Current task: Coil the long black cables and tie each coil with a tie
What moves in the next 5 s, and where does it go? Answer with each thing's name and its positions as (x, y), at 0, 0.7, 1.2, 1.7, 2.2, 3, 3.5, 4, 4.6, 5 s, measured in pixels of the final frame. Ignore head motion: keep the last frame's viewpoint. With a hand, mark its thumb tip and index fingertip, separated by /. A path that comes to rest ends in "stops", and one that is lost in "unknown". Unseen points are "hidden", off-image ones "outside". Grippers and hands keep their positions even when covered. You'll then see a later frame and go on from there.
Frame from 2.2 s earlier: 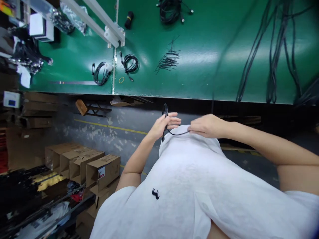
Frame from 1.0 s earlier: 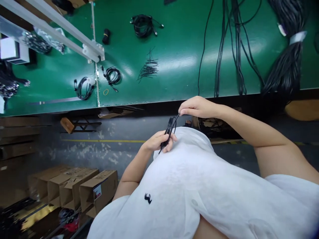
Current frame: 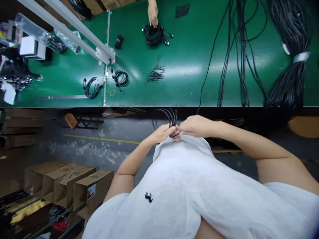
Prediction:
long black cable: (168, 120) (143, 126) (170, 134) (142, 127) (165, 136) (165, 130) (169, 136) (154, 121) (153, 137) (152, 127)
left hand: (174, 126)/(177, 130) (129, 123)/(137, 112) (166, 138)/(174, 141) (141, 121)/(147, 119) (153, 135)/(161, 136) (176, 137)/(177, 142) (173, 152)/(174, 154) (158, 126)/(160, 133) (141, 132)/(149, 139) (151, 132)/(152, 137)
right hand: (181, 133)/(184, 133) (208, 125)/(208, 128) (179, 121)/(180, 125) (194, 142)/(191, 142) (195, 109)/(194, 113) (176, 135)/(179, 136) (170, 135)/(163, 128) (156, 122)/(161, 128) (152, 127)/(149, 129) (146, 122)/(151, 125)

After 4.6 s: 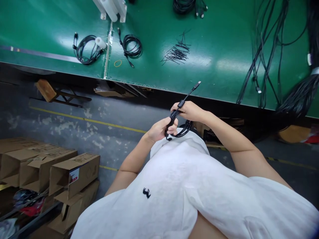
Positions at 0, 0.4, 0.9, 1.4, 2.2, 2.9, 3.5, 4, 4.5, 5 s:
long black cable: (178, 123) (178, 109) (170, 79) (167, 71) (166, 83) (160, 92) (162, 90) (171, 88) (170, 83) (164, 78)
black twist tie: hidden hidden hidden (189, 60) (168, 94) (161, 90) (162, 81) (167, 76) (166, 74) (175, 68)
left hand: (172, 116)/(175, 125) (179, 118)/(175, 123) (167, 95)/(168, 106) (170, 87)/(171, 95) (167, 90)/(170, 89) (166, 86)/(164, 94) (158, 83)/(161, 74) (171, 82)/(169, 78) (169, 79)/(166, 73) (179, 74)/(174, 65)
right hand: (176, 112)/(171, 114) (174, 104)/(175, 109) (188, 62)/(188, 63) (190, 60)/(190, 61) (168, 92)/(170, 97) (165, 92)/(167, 92) (169, 81)/(170, 84) (172, 76)/(173, 78) (172, 75)/(174, 78) (181, 70)/(180, 72)

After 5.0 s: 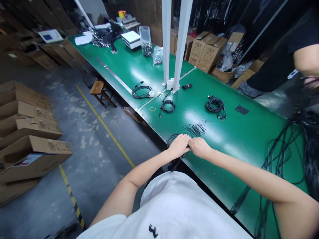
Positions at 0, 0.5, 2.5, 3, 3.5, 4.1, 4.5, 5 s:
long black cable: (177, 143) (188, 139) (171, 106) stops
long black cable: hidden hidden (231, 200) (188, 203) (190, 180) (171, 210) (179, 211) (168, 184)
left hand: (190, 149)/(190, 140) (192, 139)/(191, 142) (181, 171)/(182, 166) (187, 201)/(182, 200) (160, 183)/(156, 187) (162, 175)/(166, 171) (178, 207)/(179, 216) (160, 168)/(168, 180)
right hand: (193, 146)/(192, 146) (192, 141)/(191, 144) (215, 204)/(212, 206) unknown

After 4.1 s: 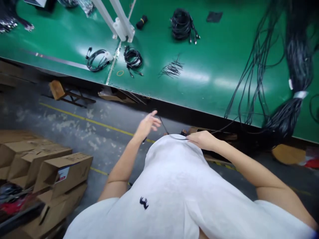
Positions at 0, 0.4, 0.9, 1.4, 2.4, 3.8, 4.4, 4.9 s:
long black cable: (172, 136) (175, 130) (160, 121) (178, 129) (184, 131) (150, 124) (172, 127) (182, 133)
left hand: (151, 116)/(154, 113) (170, 125)/(175, 132) (141, 107)/(151, 111) (175, 128)/(178, 136) (182, 131)/(185, 141) (142, 117)/(148, 110) (176, 134)/(179, 134) (178, 138)/(184, 145)
right hand: (192, 136)/(191, 137) (190, 116)/(187, 118) (204, 113)/(200, 114) (190, 119)/(189, 123) (195, 122)/(193, 125) (216, 126)/(214, 128) (192, 138)/(189, 141) (201, 120)/(197, 123)

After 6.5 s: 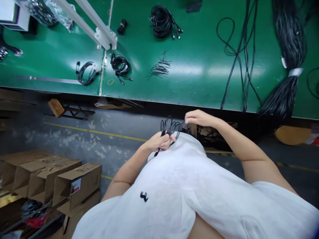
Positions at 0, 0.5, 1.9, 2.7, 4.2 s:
long black cable: (171, 129) (145, 126) (148, 126) (149, 118) (147, 95)
left hand: (167, 134)/(173, 141) (128, 119)/(134, 111) (140, 127)/(146, 132) (136, 110)/(146, 120) (147, 96)/(152, 102)
right hand: (185, 121)/(189, 124) (199, 121)/(199, 121) (154, 119)/(156, 122) (151, 109)/(146, 111) (170, 75)/(172, 77)

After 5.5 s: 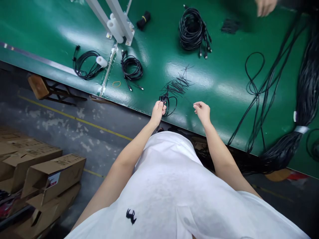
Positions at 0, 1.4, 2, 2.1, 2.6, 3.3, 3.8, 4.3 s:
long black cable: (168, 105) (161, 122) (164, 122) (164, 119) (169, 123) (177, 111) (174, 105) (173, 108)
black twist tie: (194, 108) (162, 114) (167, 110) (167, 107) (166, 108) (174, 104) (178, 106) (177, 110)
left hand: (164, 100)/(164, 105) (166, 114)/(165, 117) (171, 113)/(173, 111) (166, 109)/(170, 104) (167, 109)/(173, 105) (178, 110)/(178, 105) (181, 111)/(180, 110) (175, 105)/(179, 112)
right hand: (193, 106)/(193, 106) (164, 120)/(166, 117) (170, 113)/(172, 114) (170, 110)/(171, 110) (170, 112)/(170, 113) (178, 107)/(178, 107) (181, 110)/(179, 110) (175, 108)/(178, 113)

